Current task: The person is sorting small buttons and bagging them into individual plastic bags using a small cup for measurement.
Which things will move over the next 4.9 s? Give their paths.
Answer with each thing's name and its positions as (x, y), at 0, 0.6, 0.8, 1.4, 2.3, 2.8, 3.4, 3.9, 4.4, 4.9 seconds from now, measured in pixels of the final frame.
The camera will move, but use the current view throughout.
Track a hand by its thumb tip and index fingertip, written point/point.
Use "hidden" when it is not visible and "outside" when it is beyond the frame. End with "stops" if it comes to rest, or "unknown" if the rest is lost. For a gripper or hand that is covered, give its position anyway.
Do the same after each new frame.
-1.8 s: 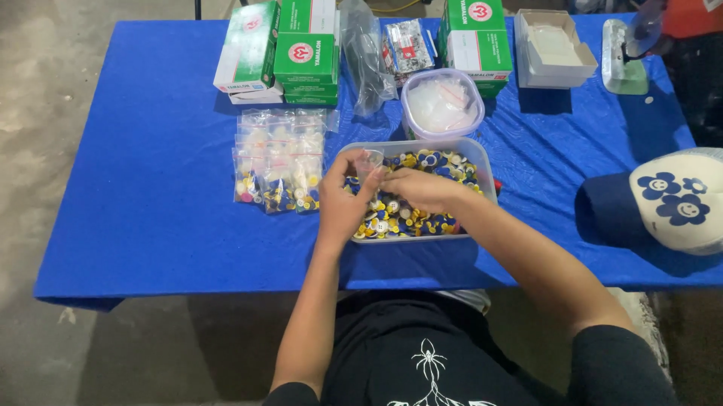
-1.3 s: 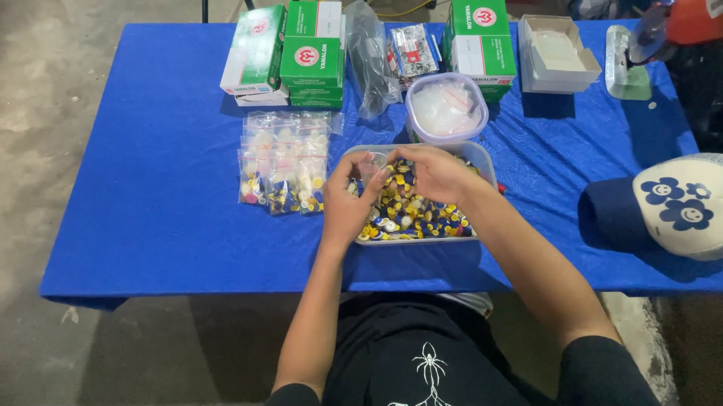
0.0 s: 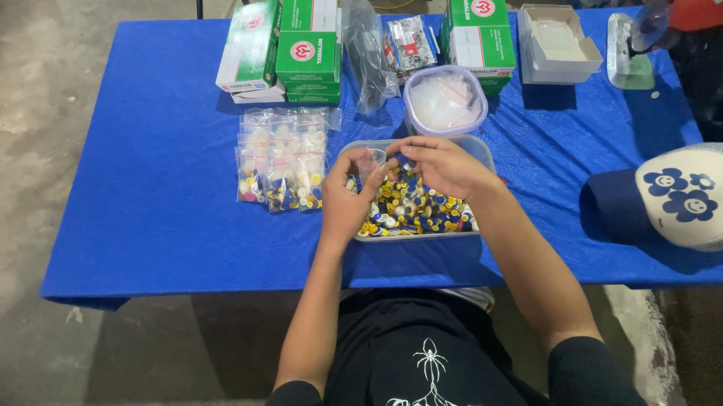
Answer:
small clear zip bag: (371, 166) (387, 178) (391, 179) (390, 177) (377, 181) (377, 182) (410, 181) (413, 177) (373, 165) (369, 164)
handful of small buttons: (407, 165) (423, 134) (419, 140) hidden hidden hidden hidden hidden hidden hidden
left hand: (385, 166)/(372, 154) (406, 187)/(391, 166) (409, 190)/(395, 166) (410, 188)/(391, 176) (402, 181)/(372, 189) (404, 183)/(373, 190) (425, 205)/(404, 179) (418, 200)/(400, 198) (386, 164)/(379, 158) (390, 172)/(370, 151)
right hand: (403, 149)/(389, 146) (431, 99)/(414, 114) (424, 101)/(413, 126) (427, 116)/(377, 133) (378, 257)/(378, 261) (408, 226)/(405, 225) (409, 201)/(408, 204) (413, 204)/(410, 189) (435, 177)/(430, 167) (395, 208)/(395, 182)

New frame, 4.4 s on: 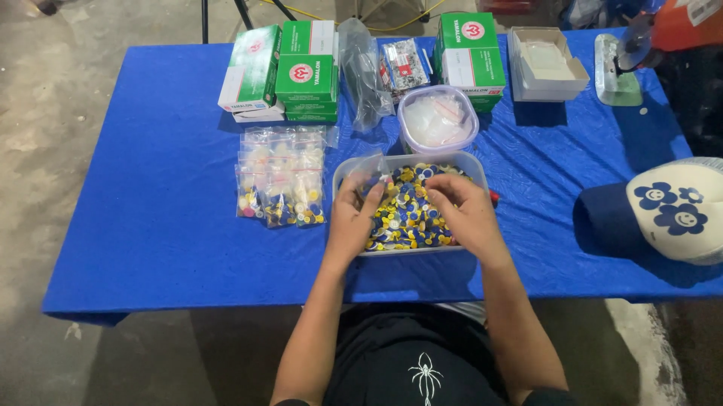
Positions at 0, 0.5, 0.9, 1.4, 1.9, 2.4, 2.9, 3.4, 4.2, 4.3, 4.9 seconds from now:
small clear zip bag: (368, 180) (364, 179) (378, 179) (388, 192) (392, 200) (392, 198) (386, 200) (420, 191) (405, 195) (406, 195) (415, 200)
handful of small buttons: hidden hidden (420, 197) (429, 180) (405, 174) (399, 189) hidden hidden hidden hidden hidden
left hand: (380, 179)/(374, 173) (384, 187)/(365, 167) (399, 196)/(384, 184) (407, 201)/(399, 190) (412, 208)/(403, 203) (413, 204)/(404, 203) (403, 194)/(397, 189) (413, 214)/(405, 199) (409, 207)/(396, 209) (409, 207)/(398, 206) (402, 200)/(403, 189)
right hand: (429, 191)/(423, 181) (390, 222)/(390, 196) (426, 200)/(413, 181) (438, 181)/(424, 161) (413, 177)/(399, 154) (413, 173)/(393, 162) (392, 232)/(397, 188) (407, 222)/(411, 196) (414, 214)/(410, 205) (416, 214)/(413, 206) (418, 208)/(411, 202)

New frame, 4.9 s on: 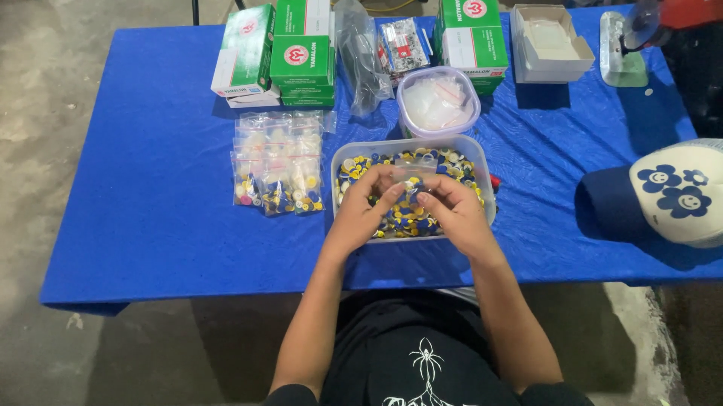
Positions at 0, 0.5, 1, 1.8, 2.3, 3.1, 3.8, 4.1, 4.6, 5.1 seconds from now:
small clear zip bag: (415, 185) (306, 169) (239, 190) stops
small clear zip bag: hidden hidden hidden hidden hidden hidden hidden (439, 126) (428, 114) (421, 112)
left hand: (401, 185)/(402, 174) (307, 177)/(298, 168) (234, 193)/(230, 187) (293, 201)/(275, 171) (307, 194)/(297, 164) (393, 108)/(394, 108) (390, 110)/(395, 111) (386, 109)/(390, 110) (415, 122)/(398, 81) (400, 107)/(396, 115)
right hand: (417, 193)/(410, 188) (417, 195)/(411, 183) (412, 200)/(403, 187) (410, 200)/(401, 188) (411, 200)/(402, 188) (441, 107)/(443, 104) (421, 121)/(432, 124) (426, 130)/(424, 125) (441, 111)/(436, 109) (445, 109)/(443, 100)

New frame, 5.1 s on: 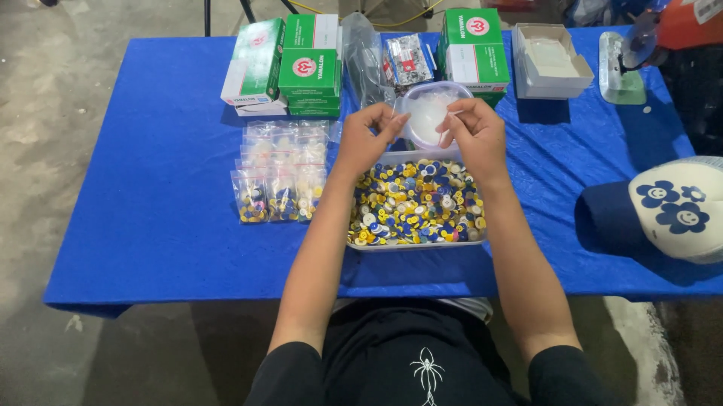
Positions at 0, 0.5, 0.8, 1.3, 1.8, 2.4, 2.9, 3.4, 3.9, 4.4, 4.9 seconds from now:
left hand: (406, 117)/(402, 125) (442, 159)/(438, 100) (439, 155)/(438, 111) (397, 124)/(411, 134) (434, 148)/(438, 112) (431, 142)/(424, 134) (429, 138)/(432, 138) (419, 133)/(415, 133) (419, 129)/(412, 139) (418, 128)/(404, 142) (416, 132)/(401, 144)
right hand: (450, 119)/(448, 111) (439, 121)/(445, 105) (435, 125)/(441, 106) (450, 117)/(456, 103) (434, 127)/(450, 103) (431, 130)/(442, 104) (431, 131)/(445, 103) (422, 141)/(422, 122) (420, 146)/(429, 101) (414, 147)/(420, 121) (418, 146)/(418, 120)

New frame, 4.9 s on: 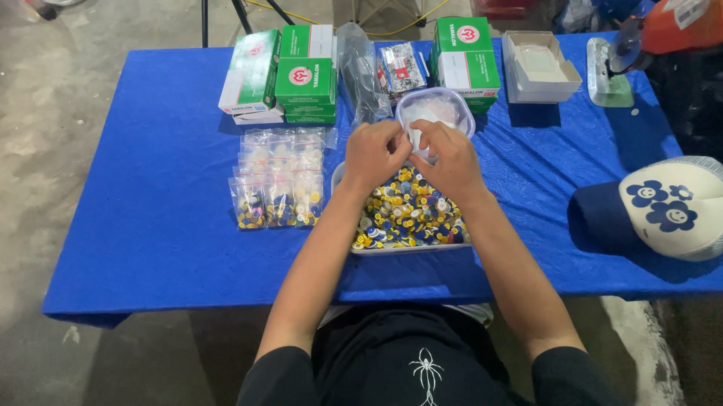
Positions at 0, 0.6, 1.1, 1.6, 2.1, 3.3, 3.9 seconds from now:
left hand: (408, 138)/(395, 150) (412, 136)/(398, 149) (408, 131)/(396, 146) (408, 134)/(396, 146) (407, 138)/(396, 148) (413, 127)/(423, 123) (413, 128)/(425, 124)
right hand: (411, 151)/(410, 126) (419, 144)/(416, 131) (412, 150)/(413, 121) (420, 135)/(416, 128) (410, 152)/(410, 119) (422, 133)/(426, 119) (426, 130)/(430, 134)

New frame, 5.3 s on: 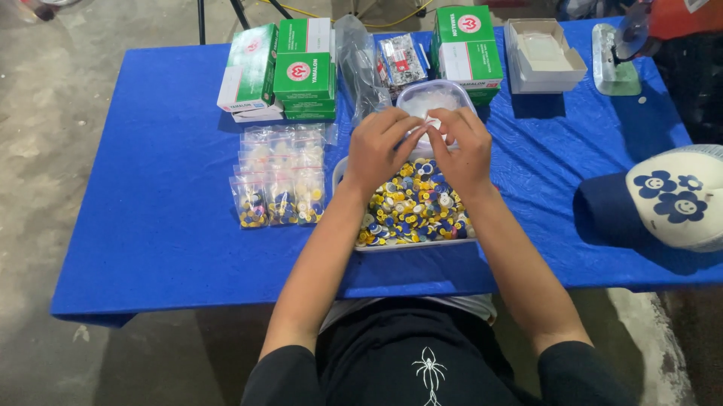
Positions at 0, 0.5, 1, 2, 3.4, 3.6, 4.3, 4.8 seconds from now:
small clear zip bag: (427, 129) (408, 110) (405, 110) (411, 112) (373, 104) (370, 103) (360, 173) (374, 185)
left hand: (424, 129)/(425, 121) (389, 106)/(388, 111) (384, 105)/(378, 124) (416, 122)/(403, 95) (385, 102)/(371, 82) (382, 101)/(368, 81) (370, 176)/(365, 155) (394, 197)/(382, 162)
right hand: (427, 124)/(428, 114) (429, 122)/(433, 124) (422, 128)/(426, 122) (431, 118)/(435, 122) (376, 209)/(374, 183) (391, 208)/(382, 197) (385, 205)/(370, 189) (421, 182)/(417, 159)

